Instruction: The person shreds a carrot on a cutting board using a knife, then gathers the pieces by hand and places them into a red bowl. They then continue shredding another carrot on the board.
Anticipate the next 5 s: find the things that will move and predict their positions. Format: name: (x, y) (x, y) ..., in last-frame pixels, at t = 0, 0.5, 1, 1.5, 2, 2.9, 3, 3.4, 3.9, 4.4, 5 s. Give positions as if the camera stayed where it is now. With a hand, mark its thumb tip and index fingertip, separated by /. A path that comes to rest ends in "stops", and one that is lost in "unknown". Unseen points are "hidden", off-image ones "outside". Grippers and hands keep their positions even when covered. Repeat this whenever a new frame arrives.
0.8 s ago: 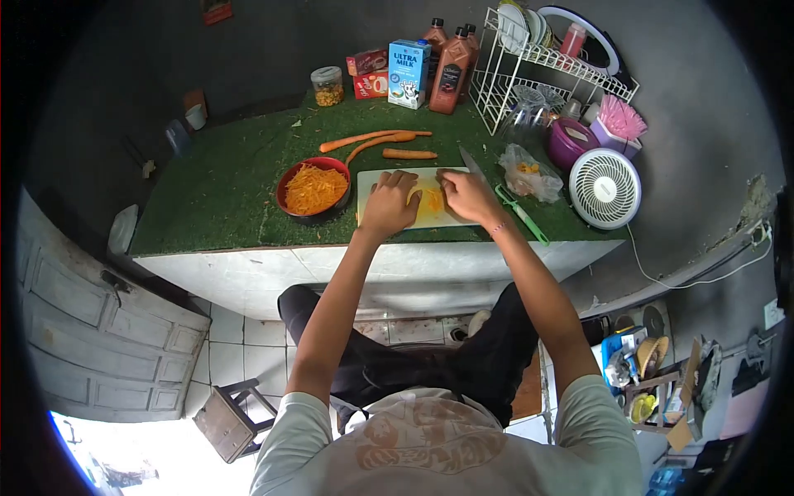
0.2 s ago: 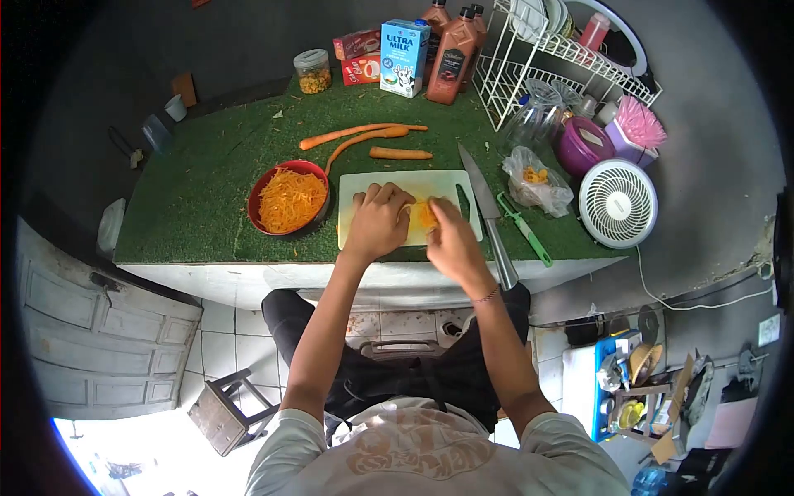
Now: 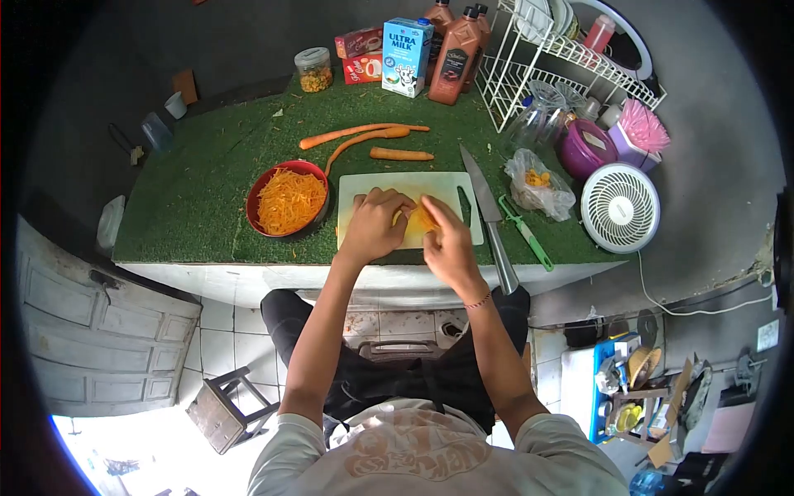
handful of shredded carrot: (422, 218) (419, 216) (425, 195) hidden hidden hidden hidden hidden hidden hidden hidden
pinch of carrot shreds: hidden hidden hidden hidden hidden (414, 209) (414, 209) (414, 209) (412, 216) (409, 224) (401, 172)
left hand: (405, 214)/(408, 207) (399, 213)/(408, 204) (410, 175)/(420, 173) (394, 176)/(418, 171) (349, 134)/(357, 117) (212, 169)/(250, 148) (201, 174)/(241, 146) (218, 162)/(244, 140) (403, 194)/(408, 181) (402, 202)/(404, 193) (398, 220)/(397, 202)
right hand: (430, 233)/(426, 196) (427, 227)/(429, 200) (425, 195)/(431, 183) (419, 188)/(411, 172) (371, 154)/(359, 131) (275, 211)/(262, 205) (293, 214)/(283, 208) (297, 199)/(296, 189) (420, 222)/(408, 208) (425, 239)/(414, 237) (408, 177)/(402, 175)

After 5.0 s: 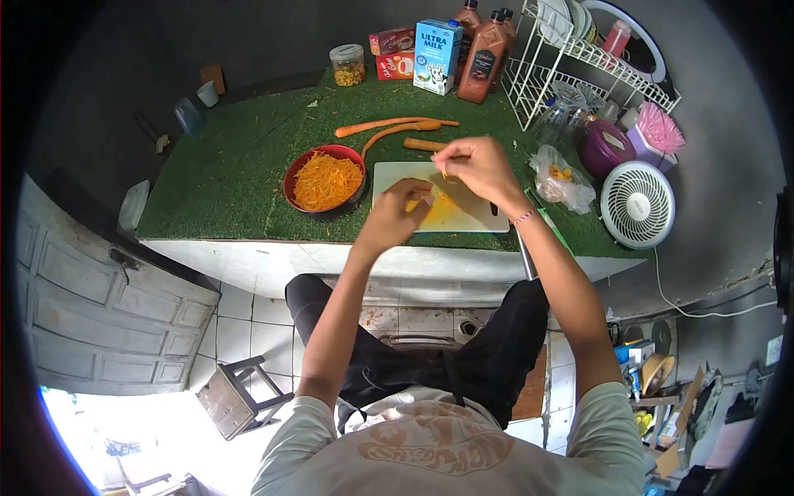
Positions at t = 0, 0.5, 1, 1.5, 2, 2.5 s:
pinch of carrot shreds: (435, 159) (324, 156) hidden hidden hidden hidden
left hand: (431, 203)/(430, 187) (439, 213)/(438, 195) (446, 204)/(437, 197) (333, 155)/(334, 151) (340, 166)/(336, 150) (443, 213)/(441, 198)
right hand: (442, 163)/(436, 161) (338, 164)/(327, 156) (471, 197)/(468, 187) (451, 204)/(446, 199) (453, 201)/(448, 201) (466, 201)/(461, 203)

